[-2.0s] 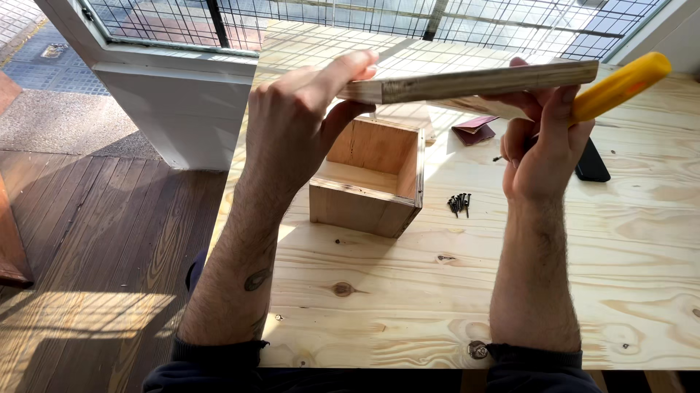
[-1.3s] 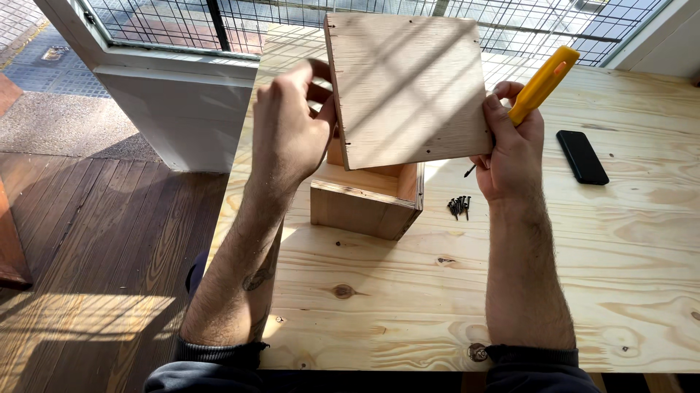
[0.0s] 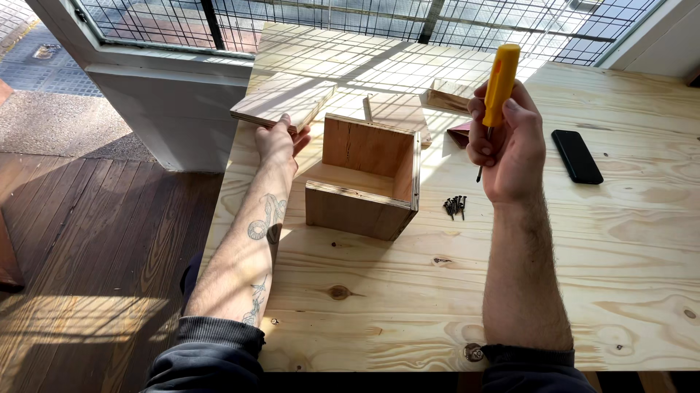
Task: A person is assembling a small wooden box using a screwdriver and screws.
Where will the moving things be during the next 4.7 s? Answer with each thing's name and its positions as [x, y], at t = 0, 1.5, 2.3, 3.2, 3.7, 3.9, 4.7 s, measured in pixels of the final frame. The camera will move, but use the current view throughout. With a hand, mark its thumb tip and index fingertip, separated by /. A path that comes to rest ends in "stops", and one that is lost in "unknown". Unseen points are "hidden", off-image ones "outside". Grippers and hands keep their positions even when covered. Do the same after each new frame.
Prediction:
yellow-handled screwdriver: [495, 104] [481, 101] [492, 98] [422, 131] [425, 129] [419, 131] [399, 134]
square plywood panel: [284, 102] [297, 108] stops
small wooden box: [364, 177] [349, 163] [385, 162] [366, 178] [371, 195] stops
small black screw: hidden hidden [380, 163] [365, 199] stops
left hand: [283, 113]/[274, 120] [404, 172]/[388, 185] [362, 140]/[354, 172] [319, 199]/[312, 224] [267, 166]/[300, 153] [271, 149]/[276, 118] [402, 119]/[434, 89]
right hand: [507, 100]/[485, 89] [477, 112]/[475, 92] [490, 99]/[492, 82] [411, 141]/[475, 72] [414, 138]/[483, 67] [406, 144]/[476, 73] [393, 157]/[396, 124]

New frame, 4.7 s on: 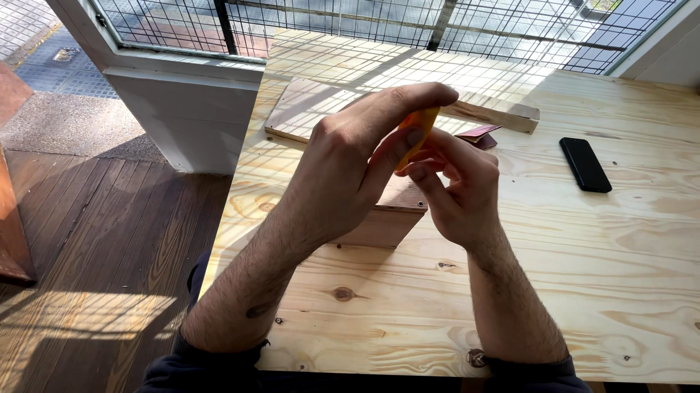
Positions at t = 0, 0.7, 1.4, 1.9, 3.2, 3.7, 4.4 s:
yellow-handled screwdriver: [413, 138] [416, 125] [403, 142] [406, 144] [398, 134] [406, 138] [401, 132]
left hand: [418, 122]/[450, 94] [425, 115]/[453, 90] [404, 133]/[424, 103] [419, 132]/[441, 93] [408, 113]/[437, 73] [430, 145]/[424, 86] [430, 141]/[423, 55]
right hand: [406, 159]/[410, 128] [270, 363]/[238, 321] [376, 383]/[363, 386] [431, 129]/[427, 108] [420, 159]/[380, 143] stops

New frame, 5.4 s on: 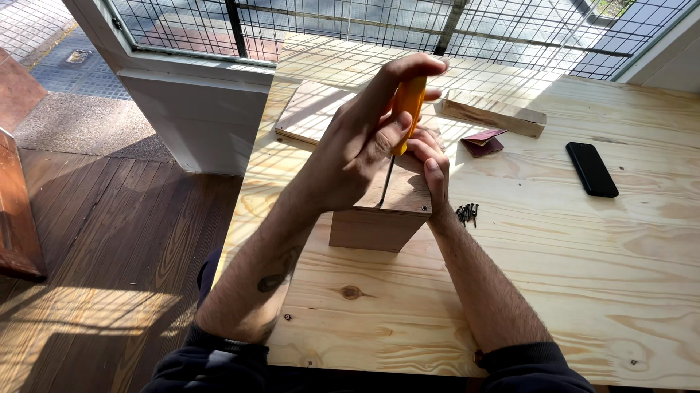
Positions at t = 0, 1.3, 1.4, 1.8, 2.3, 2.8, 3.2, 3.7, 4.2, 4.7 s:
left hand: [412, 111]/[434, 60] [441, 126]/[443, 68] [413, 113]/[433, 80] [444, 142]/[427, 55] [411, 122]/[441, 87] [426, 121]/[443, 77] [435, 135]/[425, 60] [400, 116]/[440, 88] [434, 121]/[438, 82] [436, 144]/[440, 85]
right hand: [429, 159]/[397, 155] [428, 158]/[391, 138] [426, 157]/[393, 150] [430, 157]/[391, 141] [426, 162]/[394, 150] [429, 156]/[390, 138] [428, 159]/[389, 140] [427, 159]/[391, 148] [428, 158]/[387, 138] [428, 159]/[395, 140]

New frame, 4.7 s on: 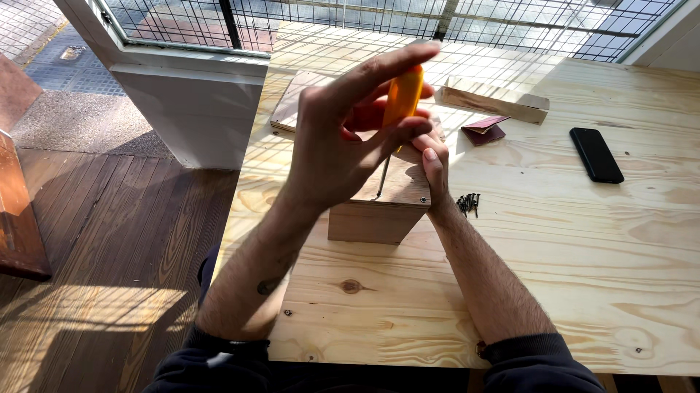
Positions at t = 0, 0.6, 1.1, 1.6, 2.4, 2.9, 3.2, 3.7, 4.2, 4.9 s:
yellow-handled screwdriver: [399, 115] [397, 124] [401, 119] [377, 103] [391, 105] [403, 123] [406, 112] [381, 112] [399, 108] [399, 102]
left hand: [433, 135]/[435, 72] [390, 116]/[426, 77] [433, 110]/[437, 63] [411, 109]/[410, 44] [428, 122]/[424, 60] [397, 106]/[435, 70] [448, 142]/[445, 64] [377, 86]/[402, 49] [444, 111]/[400, 8] [432, 117]/[389, 17]

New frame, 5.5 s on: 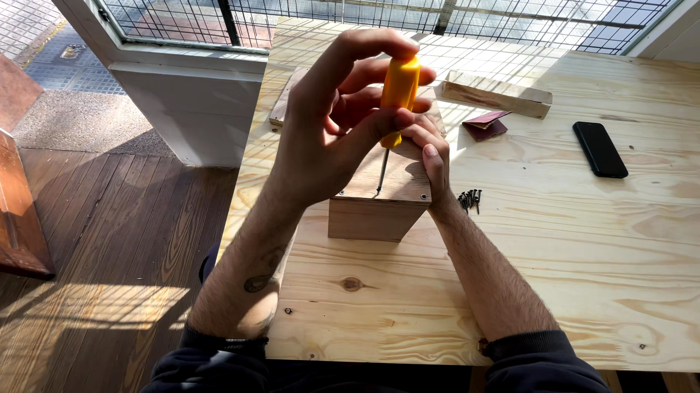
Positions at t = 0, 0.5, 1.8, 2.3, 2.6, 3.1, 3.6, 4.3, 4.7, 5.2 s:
yellow-handled screwdriver: [396, 107] [401, 112] [399, 102] [397, 112] [396, 108] [398, 107] [399, 107] [389, 103] [389, 107] [378, 105]
left hand: [411, 108]/[409, 60] [398, 104]/[434, 35] [387, 109]/[421, 47] [414, 112]/[427, 56] [416, 106]/[425, 31] [392, 99]/[424, 22] [386, 106]/[426, 32] [423, 113]/[417, 35] [435, 118]/[416, 24] [422, 115]/[404, 36]
right hand: [426, 146]/[388, 137] [428, 145]/[390, 142] [428, 144]/[391, 140] [427, 145]/[387, 124] [426, 142]/[390, 121] [427, 145]/[390, 136] [428, 144]/[390, 139] [426, 144]/[388, 131] stops

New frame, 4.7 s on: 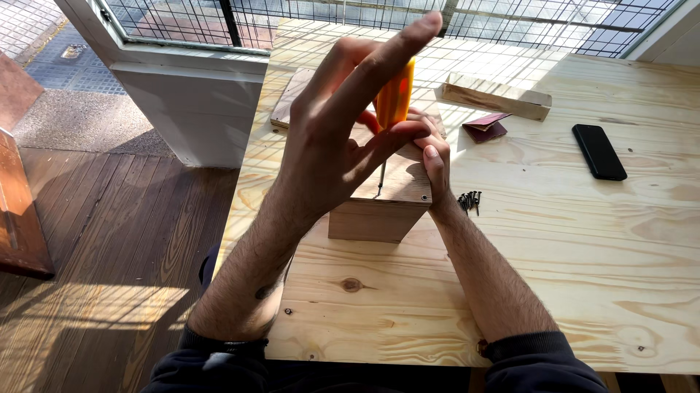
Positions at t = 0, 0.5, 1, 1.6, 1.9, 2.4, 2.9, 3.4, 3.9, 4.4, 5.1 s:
yellow-handled screwdriver: [392, 109] [381, 107] [386, 103] [384, 108] [380, 105] [382, 105] [341, 80] [381, 99] [408, 138] [357, 182] [365, 116]
small wooden box: [381, 180] [381, 179] [380, 178] [379, 178] [380, 178] [378, 177] [378, 177] [378, 177] [383, 197] [375, 163] [381, 169]
small black screw: [380, 190] [379, 189] [380, 187] [379, 187] [380, 187] [379, 188] [468, 166] [468, 198] hidden hidden hidden
left hand: [436, 120]/[419, 28] [424, 117]/[406, 39] [390, 119]/[414, 26] [401, 112]/[409, 46] [393, 110]/[402, 46] [409, 114]/[401, 51] [368, 78]/[307, 6] [408, 105]/[396, 43] [413, 147]/[459, 82] [362, 205]/[346, 201] [361, 84]/[392, 93]
right hand: [426, 145]/[389, 125] [426, 145]/[389, 128] [428, 147]/[390, 135] [428, 147]/[391, 133] [417, 142]/[391, 129] [369, 192]/[380, 189] [466, 154]/[460, 153] [472, 197]/[474, 195] [425, 188]/[409, 131] [411, 189]/[389, 138] [391, 185]/[398, 118]

